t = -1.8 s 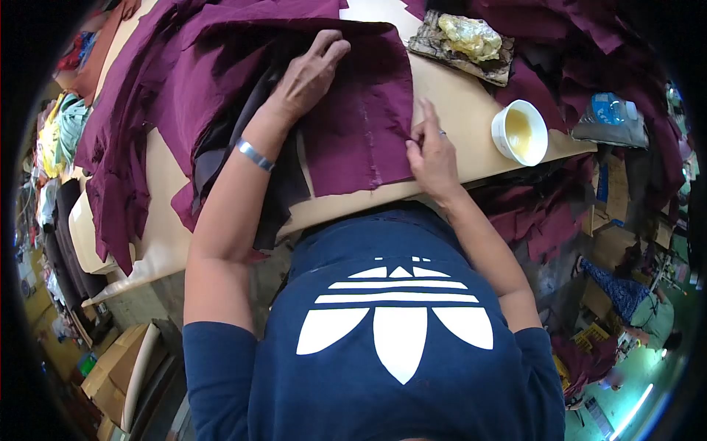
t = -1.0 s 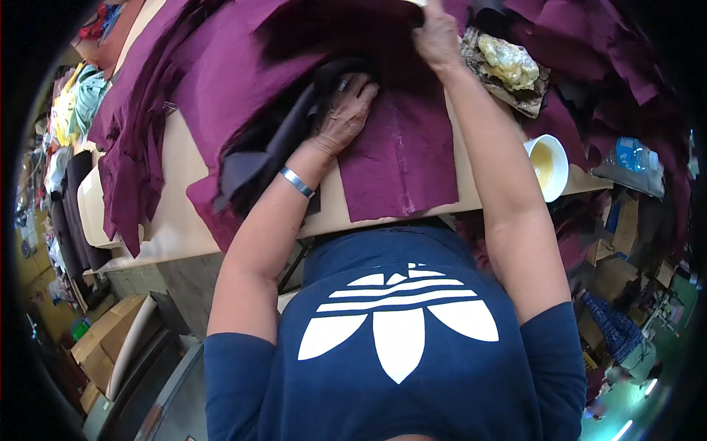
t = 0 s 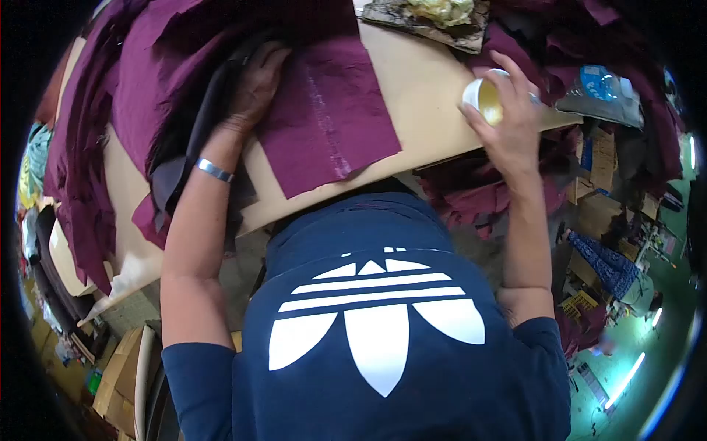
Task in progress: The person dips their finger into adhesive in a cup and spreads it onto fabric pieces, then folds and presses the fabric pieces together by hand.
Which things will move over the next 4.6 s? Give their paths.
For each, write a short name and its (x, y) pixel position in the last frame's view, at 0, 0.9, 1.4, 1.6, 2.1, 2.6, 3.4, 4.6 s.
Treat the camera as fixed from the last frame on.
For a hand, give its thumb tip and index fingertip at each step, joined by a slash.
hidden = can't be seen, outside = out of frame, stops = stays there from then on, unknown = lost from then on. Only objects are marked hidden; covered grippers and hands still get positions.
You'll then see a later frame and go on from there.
maroon garment with dark lining: (243, 77) (236, 97) (235, 100) (241, 101) (242, 108) (246, 112) (247, 108) (141, 159)
left hand: (278, 65)/(288, 49) (281, 58)/(283, 29) (268, 48)/(283, 28) (267, 56)/(277, 30) (274, 64)/(280, 29) (272, 65)/(280, 28) (275, 67)/(281, 31) (56, 141)/(54, 127)
right hand: (464, 109)/(477, 72) (395, 105)/(388, 86) (310, 50)/(285, 44) (312, 52)/(280, 42) (321, 74)/(299, 70) (327, 99)/(301, 93) (347, 124)/(321, 117) (255, 203)/(220, 187)

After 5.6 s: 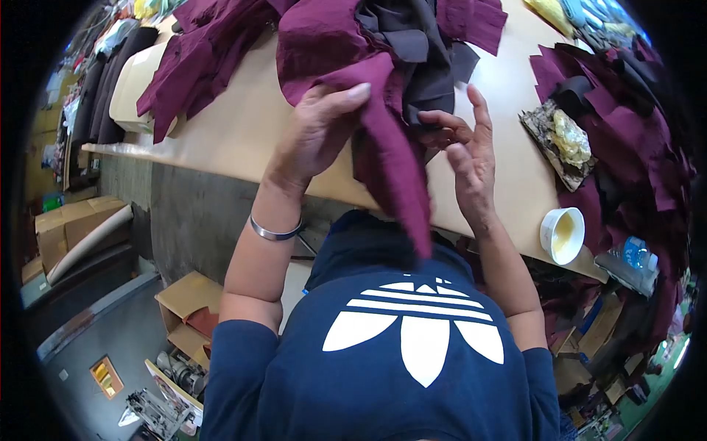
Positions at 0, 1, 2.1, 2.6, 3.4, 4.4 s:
maroon garment with dark lining: (370, 77) (397, 105) (404, 94) (416, 94) (425, 101) (431, 124)
left hand: (328, 93)/(351, 79) (316, 128)/(337, 116) (385, 125)/(386, 106) (395, 123)/(397, 103) (415, 133)/(429, 113) (420, 191)/(443, 184)
right hand: (436, 144)/(472, 87) (451, 110)/(490, 76) (480, 120)/(515, 82) (525, 94)/(564, 81) (467, 132)/(495, 110) (481, 186)/(496, 165)

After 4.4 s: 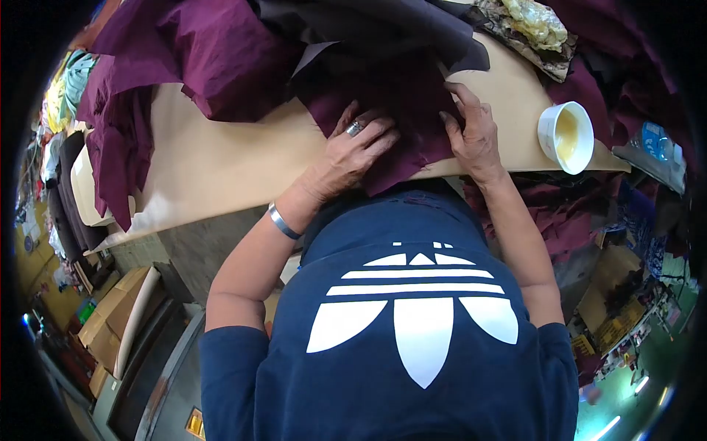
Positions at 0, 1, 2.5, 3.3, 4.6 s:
left hand: (373, 149)/(396, 131) (383, 154)/(411, 136) (367, 136)/(393, 112) (368, 143)/(405, 121) (361, 142)/(394, 117)
right hand: (443, 113)/(448, 83) (461, 127)/(461, 103) (446, 101)/(448, 78) (412, 132)/(423, 72) (444, 97)/(445, 80)

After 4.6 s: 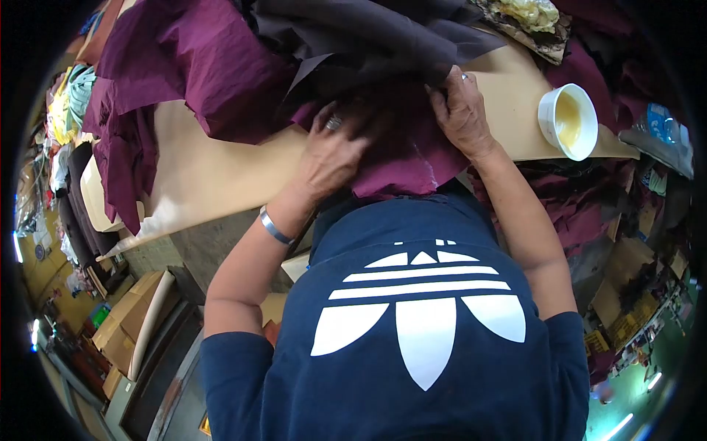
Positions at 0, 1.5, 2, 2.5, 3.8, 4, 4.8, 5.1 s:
maroon garment with dark lining: (342, 77) (317, 79) (314, 74) (323, 78) (322, 71) (322, 71) (325, 69) (342, 81)
left hand: (355, 138)/(385, 111) outside (350, 117)/(368, 96) (353, 119)/(373, 92) (347, 116)/(372, 82) (347, 116)/(372, 84) (341, 94)/(360, 71) (358, 46)/(349, 20)
right hand: (435, 87)/(433, 70) (420, 87)/(417, 74) (391, 38)/(391, 5) (414, 57)/(423, 35) (399, 36)/(401, 12) (413, 31)/(415, 6) (395, 94)/(382, 76) (386, 104)/(373, 93)

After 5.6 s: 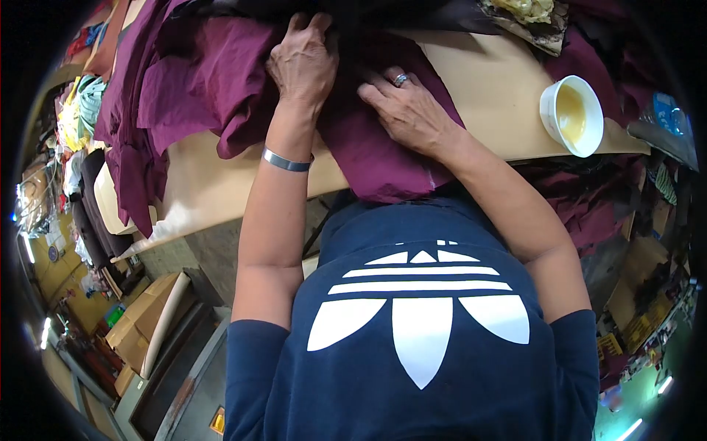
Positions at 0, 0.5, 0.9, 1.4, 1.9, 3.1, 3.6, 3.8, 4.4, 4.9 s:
maroon garment with dark lining: (337, 83) (335, 78) (316, 66) (319, 63) (318, 72) (316, 81) (319, 85) (314, 88) (329, 81) (324, 85)
left hand: (325, 36)/(321, 23) (323, 29)/(318, 21) (280, 13)/(278, 10) (352, 67)/(340, 10) (310, 35)/(298, 23) (318, 24)/(319, 9) (308, 24)/(308, 22) (323, 30)/(334, 25) (333, 37)/(338, 19) (336, 37)/(336, 12)
right hand: (375, 105)/(363, 91) (369, 96)/(357, 83) (369, 87)/(355, 79) (371, 91)/(350, 75) (373, 89)/(356, 79) (373, 87)/(352, 77) (375, 90)/(353, 75) (373, 89)/(353, 75) (373, 87)/(353, 74) (372, 83)/(351, 73)

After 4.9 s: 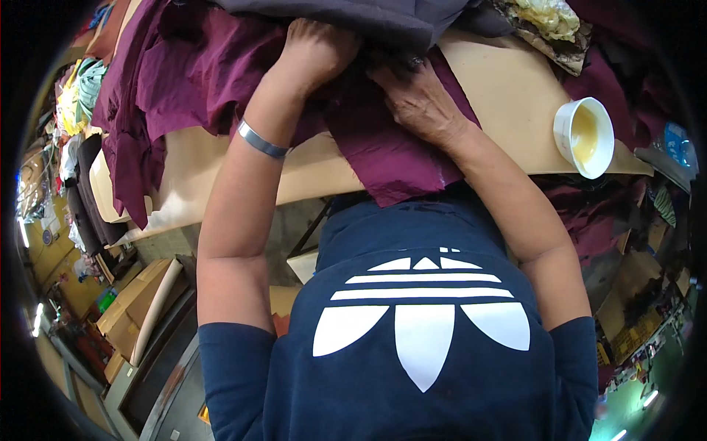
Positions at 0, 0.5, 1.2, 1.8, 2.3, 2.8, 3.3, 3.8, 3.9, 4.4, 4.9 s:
maroon garment with dark lining: (337, 83) (321, 65) (321, 52) (323, 79) (324, 71) (333, 69) (331, 72) (349, 67) (349, 68) (333, 73) (321, 81)
left hand: (354, 32)/(356, 6) outside (392, 87)/(399, 57) (329, 23)/(328, 21) (337, 12)/(332, 9) (355, 22)/(344, 9) (333, 37)/(328, 25) (340, 38)/(328, 26) (343, 41)/(327, 28) (339, 41)/(317, 18) (361, 66)/(329, 17)
right hand: (388, 85)/(367, 72) (390, 88)/(375, 79) (388, 93)/(375, 78) (392, 91)/(374, 75) (384, 93)/(372, 76) (380, 84)/(368, 71) (378, 85)/(369, 74) (414, 136)/(400, 122) (425, 157)/(412, 143) (423, 155)/(393, 137) (416, 173)/(395, 158)

